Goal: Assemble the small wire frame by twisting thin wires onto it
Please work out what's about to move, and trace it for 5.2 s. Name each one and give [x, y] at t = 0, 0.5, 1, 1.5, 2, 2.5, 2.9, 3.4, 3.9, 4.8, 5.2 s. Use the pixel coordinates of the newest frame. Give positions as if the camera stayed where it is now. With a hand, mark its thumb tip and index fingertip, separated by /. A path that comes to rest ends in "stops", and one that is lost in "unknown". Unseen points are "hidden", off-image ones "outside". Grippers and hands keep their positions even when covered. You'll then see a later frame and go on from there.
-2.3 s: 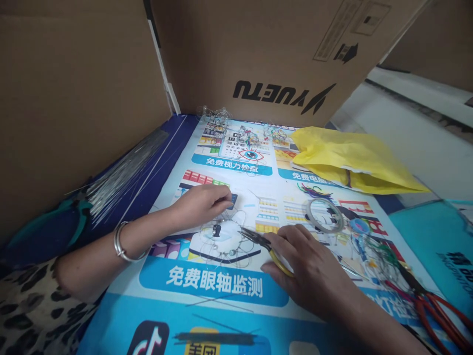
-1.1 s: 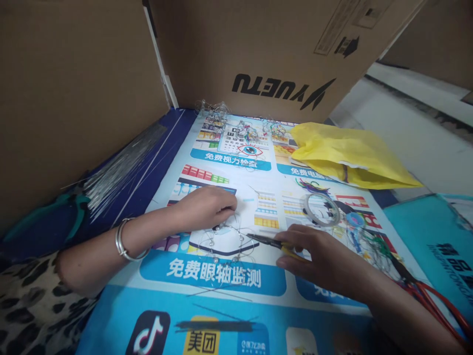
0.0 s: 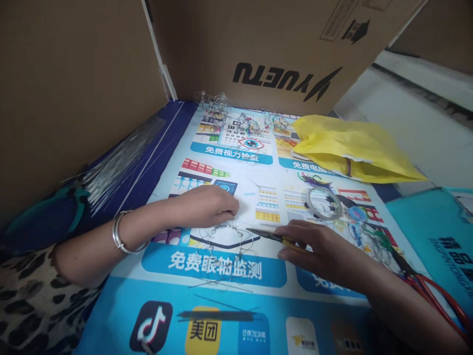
yellow-handled pliers: [276, 237] [277, 237] [277, 238] [277, 237] [276, 237] [276, 237] [276, 235] [276, 235] [279, 236] [262, 224] [255, 225]
left hand: [231, 214]/[231, 220] [231, 214]/[229, 220] [230, 213]/[229, 219] [230, 214]/[230, 219] [230, 214]/[228, 218] [227, 212]/[227, 218] [228, 217]/[226, 223] [227, 212]/[225, 216] [229, 208]/[226, 210] [224, 210]/[222, 210] [221, 211]/[221, 214]
right hand: [282, 250]/[274, 239] [281, 249]/[272, 239] [281, 249]/[271, 235] [279, 248]/[270, 234] [280, 250]/[271, 238] [280, 250]/[273, 240] [279, 246]/[270, 233] [280, 246]/[270, 234] [283, 249]/[274, 235] [258, 233]/[259, 223] [255, 234]/[258, 227]

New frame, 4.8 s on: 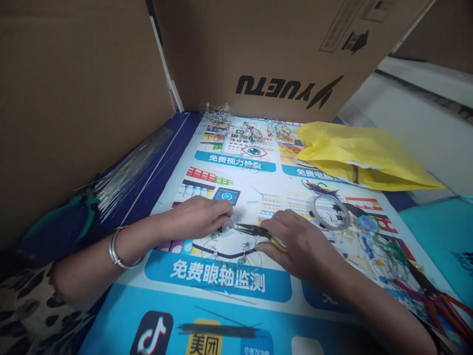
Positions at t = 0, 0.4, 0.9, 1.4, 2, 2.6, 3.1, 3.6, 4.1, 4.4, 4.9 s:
yellow-handled pliers: [265, 234] [257, 234] [255, 235] [255, 234] [255, 233] [255, 224] [266, 210] [254, 220] [258, 214] [255, 214] [254, 215]
small silver wire frame: [228, 252] [227, 252] [226, 252] [226, 252] [225, 252] [226, 237] [224, 230] [225, 228] [230, 226] [228, 221] [209, 159]
left hand: [226, 218]/[224, 219] [223, 219]/[223, 222] [220, 222]/[222, 225] [222, 221]/[223, 224] [222, 220]/[223, 223] [223, 211]/[223, 212] [224, 202]/[231, 189] [232, 249]/[232, 206] [229, 240]/[231, 201] [228, 236]/[228, 201] [215, 169]/[207, 154]
right hand: [260, 243]/[261, 232] [257, 244]/[261, 236] [256, 239]/[260, 237] [256, 240]/[261, 239] [254, 237]/[259, 237] [254, 231]/[259, 227] [264, 215]/[264, 203] [259, 225]/[253, 213] [262, 221]/[256, 205] [260, 222]/[254, 208] [258, 220]/[252, 208]

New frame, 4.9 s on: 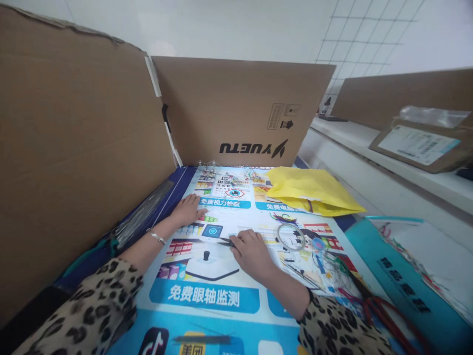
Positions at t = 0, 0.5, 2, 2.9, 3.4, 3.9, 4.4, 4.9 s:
small silver wire frame: [201, 202] [223, 186] hidden hidden hidden hidden hidden hidden
bundle of thin straight wires: [203, 339] [203, 339] [203, 339] [212, 339] [220, 321] [198, 276] [198, 277] [171, 235]
left hand: [205, 210]/[200, 198] [223, 206]/[226, 191] [197, 240]/[202, 229] [199, 343]/[204, 336] [200, 331]/[204, 328] [196, 280]/[200, 285] [190, 285]/[198, 289] [155, 243]/[163, 240]

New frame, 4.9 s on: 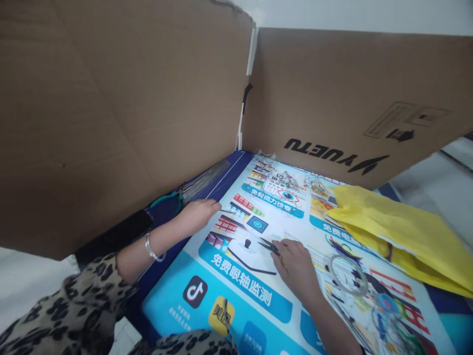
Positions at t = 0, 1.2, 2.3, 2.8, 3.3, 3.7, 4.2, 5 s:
bundle of thin straight wires: [220, 210] [230, 207] [224, 201] stops
left hand: [211, 213]/[217, 213] [237, 229]/[245, 228] [262, 282]/[266, 284] [272, 293]/[272, 291] [275, 299]/[274, 303] [270, 289]/[267, 293] [262, 282]/[273, 282] [261, 279]/[271, 279]
right hand: [275, 254]/[273, 243] [274, 252]/[274, 246] [276, 226]/[279, 219] [257, 220]/[259, 215] [231, 202]/[231, 201] [244, 202]/[246, 207] unknown

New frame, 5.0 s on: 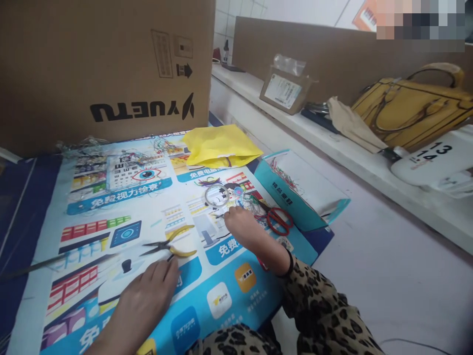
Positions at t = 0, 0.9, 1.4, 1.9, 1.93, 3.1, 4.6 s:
small bunch of short wire pieces: hidden [232, 217] [226, 223] [182, 268] [181, 270] [171, 280] [168, 268]
left hand: [166, 276]/[176, 262] [167, 272]/[175, 262] [167, 272]/[175, 263] [179, 270]/[186, 262] [179, 271]/[187, 266] [184, 274]/[189, 276] [166, 283]/[175, 276]
right hand: [233, 221]/[230, 222] [237, 224]/[233, 223] [225, 232]/[224, 236] [185, 277]/[189, 284] [182, 280]/[187, 288] [228, 227]/[228, 227] [191, 262]/[185, 262]

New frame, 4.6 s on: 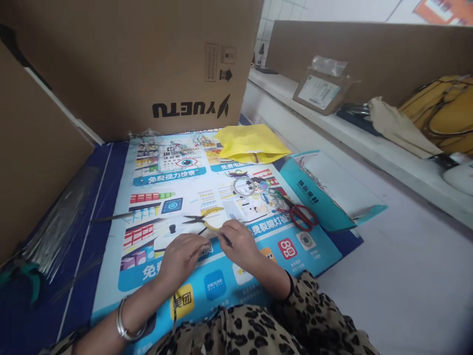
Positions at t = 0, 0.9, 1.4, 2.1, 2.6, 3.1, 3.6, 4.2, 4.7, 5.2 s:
small bunch of short wire pieces: [205, 235] [197, 231] [200, 233] [198, 233] [196, 232] [199, 238] [200, 235] [199, 235] [199, 238] [200, 240]
left hand: [204, 245]/[210, 243] [202, 236]/[202, 244] [202, 236]/[202, 248] [200, 237]/[200, 247] [199, 235]/[200, 244] [203, 239]/[202, 248] stops
right hand: [222, 236]/[217, 235] [212, 217]/[210, 217] [201, 231]/[207, 235] stops

